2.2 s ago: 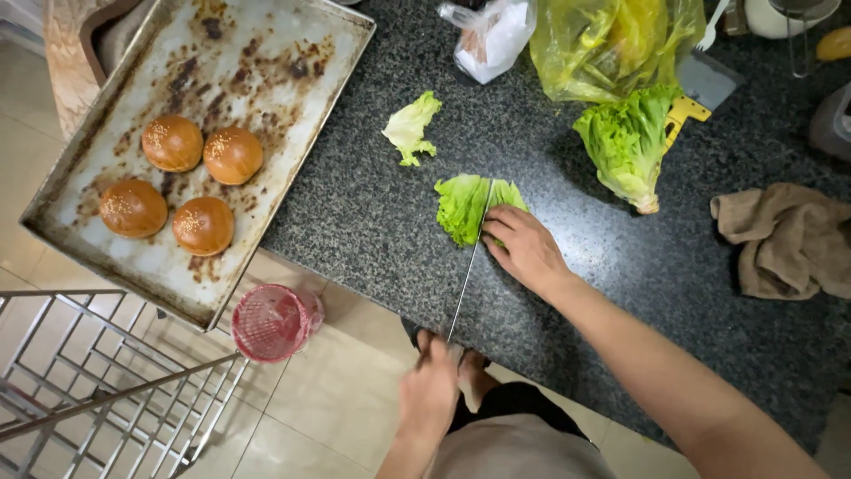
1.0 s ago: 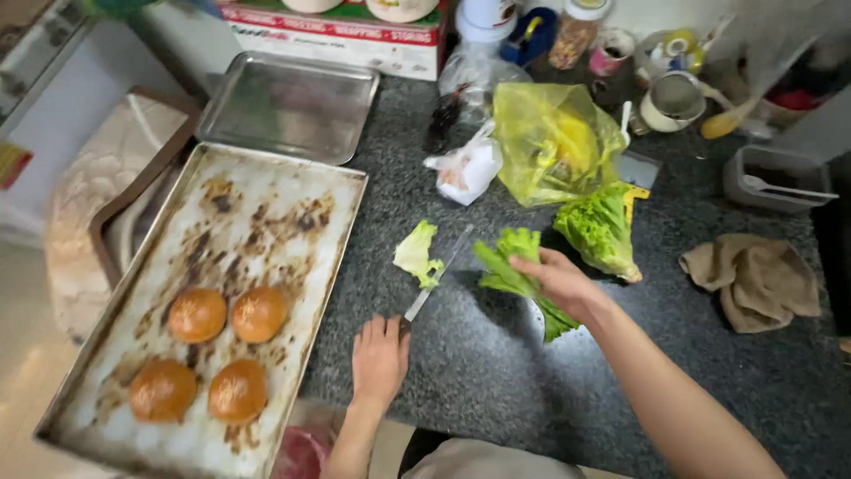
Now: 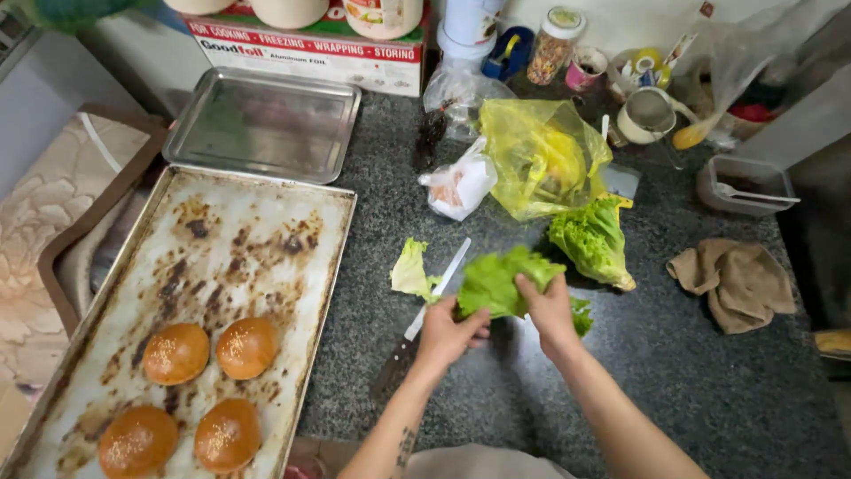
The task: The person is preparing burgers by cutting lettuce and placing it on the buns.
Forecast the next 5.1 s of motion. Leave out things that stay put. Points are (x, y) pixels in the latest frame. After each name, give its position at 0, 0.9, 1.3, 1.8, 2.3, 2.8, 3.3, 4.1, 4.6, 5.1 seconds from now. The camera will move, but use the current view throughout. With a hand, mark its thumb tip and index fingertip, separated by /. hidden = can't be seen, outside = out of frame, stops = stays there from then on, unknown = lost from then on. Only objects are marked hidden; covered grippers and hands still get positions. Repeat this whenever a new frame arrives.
long knife with dark handle: (420, 319) (422, 338) (440, 369) (437, 374) (413, 386) (451, 406) (450, 430) (424, 318) (430, 310) (430, 310)
frilly green lettuce leaf piece: (505, 282) (481, 306) (479, 311) (483, 311) (484, 310) (489, 312) (489, 314) (488, 297) (512, 249) (492, 233)
left hand: (489, 312)/(478, 310) (409, 382)/(398, 357) (420, 427)/(407, 424) (420, 429)/(405, 429) (407, 434)/(393, 439) (452, 457)/(440, 458) outside (417, 361)/(406, 353) (445, 307)/(431, 284) (457, 269)/(457, 268)
right hand: (521, 278)/(538, 267) (469, 331)/(470, 308) (469, 331)/(466, 310) (472, 331)/(470, 320) (470, 329)/(471, 308) (472, 333)/(467, 322) (466, 340)/(469, 327) (497, 317)/(514, 309) (527, 254)/(541, 246) (504, 245)/(516, 228)

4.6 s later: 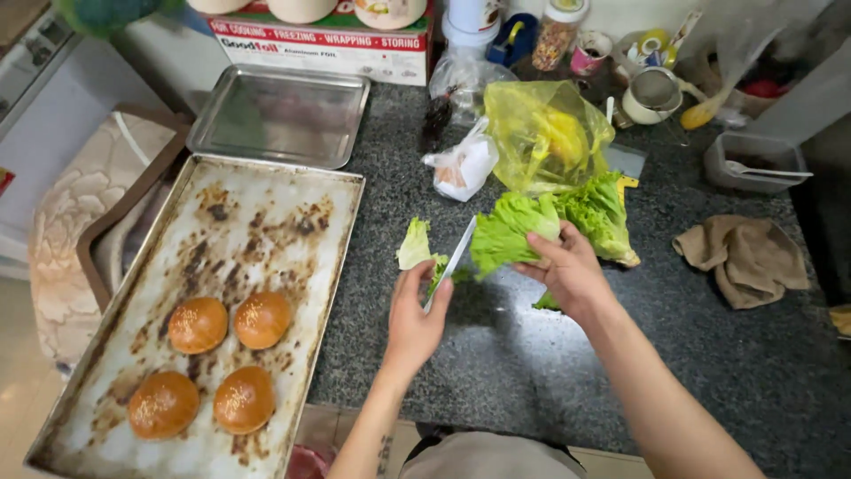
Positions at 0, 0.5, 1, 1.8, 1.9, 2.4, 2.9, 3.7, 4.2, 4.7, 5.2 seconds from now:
long knife with dark handle: (437, 289) (437, 289) (437, 289) (437, 289) (437, 289) (445, 339) (472, 361) (469, 359) (430, 383) (400, 304) (405, 287)
frilly green lettuce leaf piece: (513, 232) (493, 214) (494, 308) (475, 298) (473, 296) (481, 303) (489, 306) (489, 304) (488, 305) (488, 312) (477, 291)
left hand: (448, 287)/(435, 266) (460, 249)/(460, 249) (471, 308)/(469, 305) (436, 328)/(420, 299) (422, 339)/(406, 315) (436, 389)/(427, 393) (467, 417)/(453, 418) (463, 406)/(450, 410) (425, 439)/(412, 444) (403, 337)/(390, 328) (475, 284)/(464, 274)
right hand: (528, 236)/(543, 228) (504, 224)/(516, 209) (514, 309)/(532, 277) (476, 314)/(474, 291) (477, 312)/(472, 291) (476, 319)/(484, 304) (486, 326)/(487, 300) (480, 324)/(483, 300) (482, 318)/(487, 293) (487, 312)/(497, 296) (481, 303)/(486, 273)

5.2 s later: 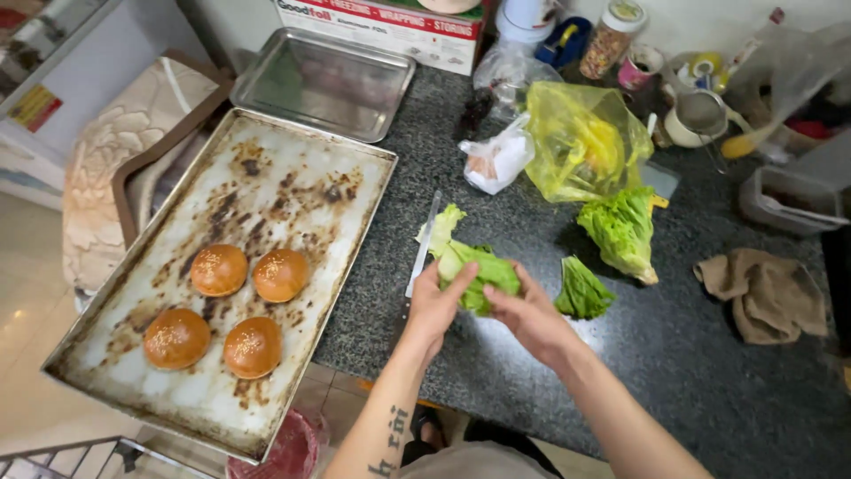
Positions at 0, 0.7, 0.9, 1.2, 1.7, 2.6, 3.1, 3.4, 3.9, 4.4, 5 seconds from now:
frilly green lettuce leaf piece: (479, 275) (339, 355) (230, 406) (164, 416) (191, 356) (273, 335) (290, 324) (293, 316) (232, 344) (216, 373) (216, 373)
sesame burger bun: (253, 347) (253, 347) (253, 347) (226, 338) (212, 318) (329, 304) (318, 306) (319, 301) (253, 330) (235, 348) (229, 350)
left hand: (478, 268)/(469, 257) (332, 346)/(323, 346) (226, 397)/(220, 396) (157, 407)/(146, 403) (177, 347)/(176, 337) (268, 319)/(265, 310) (286, 322)/(279, 286) (264, 344)/(262, 299) (147, 379)/(130, 349) (133, 404)/(124, 379) (386, 310)/(386, 291)
right hand: (481, 288)/(490, 261) (354, 346)/(349, 328) (280, 335)/(295, 307) (221, 364)/(239, 293) (208, 357)/(224, 283) (338, 326)/(329, 275) (307, 327)/(315, 262) (325, 303)/(317, 263) (244, 337)/(262, 289) (252, 339)/(271, 296) (585, 283)/(598, 286)

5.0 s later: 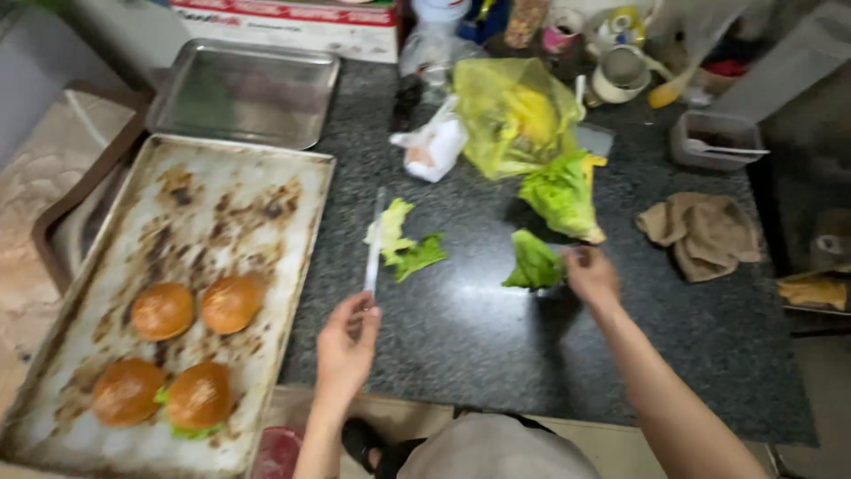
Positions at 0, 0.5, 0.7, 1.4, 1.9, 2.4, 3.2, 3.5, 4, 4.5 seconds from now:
long knife with dark handle: (371, 273) (371, 273) (371, 273) (371, 273) (371, 273) (389, 269) (486, 321) stops
fan-shaped green lettuce leaf piece: (535, 262) (515, 246) (510, 245) (504, 264) (502, 254) stops
left hand: (374, 317)/(371, 298) (510, 254)/(482, 237) (509, 256)/(497, 249) (488, 277)/(480, 280) (480, 287)/(472, 294) (395, 317)/(375, 303) (490, 374)/(477, 378) (490, 380)/(479, 385) (490, 388)/(479, 391) (484, 380)/(473, 385)
right hand: (564, 255)/(576, 255) (517, 249)/(519, 208) (526, 246)/(514, 203) (507, 238)/(504, 222) (494, 278)/(495, 274) (491, 280)/(482, 268) stops

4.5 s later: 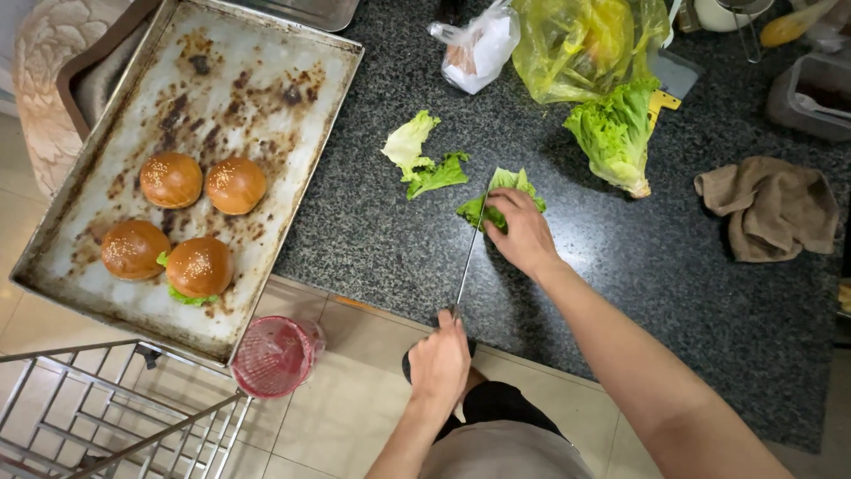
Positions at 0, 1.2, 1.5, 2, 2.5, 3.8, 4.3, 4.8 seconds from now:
long knife with dark handle: (467, 269) (398, 214) (391, 203) stops
fan-shaped green lettuce leaf piece: (503, 197) (504, 203) (511, 210) (493, 167) (511, 163) (503, 186) (409, 156) (243, 183)
left hand: (458, 324)/(446, 326) (393, 278)/(381, 263) (397, 252)/(379, 237) (497, 179)/(470, 169) (495, 195)/(479, 181) (527, 175)/(488, 147) (399, 174)/(384, 169) (242, 200)/(230, 176)
right hand: (491, 224)/(489, 205) (520, 197)/(493, 157) (512, 209)/(512, 188) (511, 171)/(501, 161) (533, 156)/(518, 137) (508, 201)/(504, 176) (424, 164)/(428, 154) (267, 183)/(276, 173)

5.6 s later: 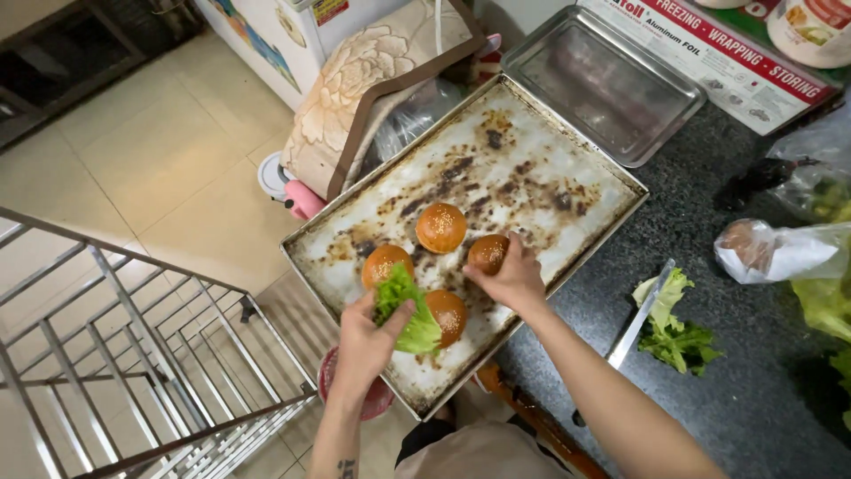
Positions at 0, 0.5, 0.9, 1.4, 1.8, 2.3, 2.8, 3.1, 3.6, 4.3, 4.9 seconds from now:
fan-shaped green lettuce leaf piece: (406, 311) (541, 313) (665, 336) (720, 341) (712, 321) (675, 300) (587, 257) (521, 276) (516, 263) (468, 250) (478, 237)
sesame burger bun: (489, 255) (542, 281) (659, 312) (705, 337) (694, 328) (679, 312) (598, 269) (542, 287) (539, 276) (490, 260) (489, 253)
left hand: (414, 307)/(411, 301) (532, 310)/(521, 298) (617, 332)/(620, 312) (665, 316)/(660, 296) (654, 318)/(682, 273) (627, 338)/(634, 315) (481, 274)/(475, 246) (511, 261)/(498, 237) (476, 260)/(471, 214) (372, 304)/(352, 274) (547, 306)/(544, 276)
right hand: (465, 264)/(509, 237) (516, 315)/(543, 253) (646, 340)/(656, 270) (693, 369)/(694, 279) (678, 365)/(681, 283) (669, 331)/(676, 274) (596, 280)/(617, 238) (541, 307)/(559, 229) (534, 284)/(564, 239) (490, 261)/(523, 239) (766, 370)/(802, 364)

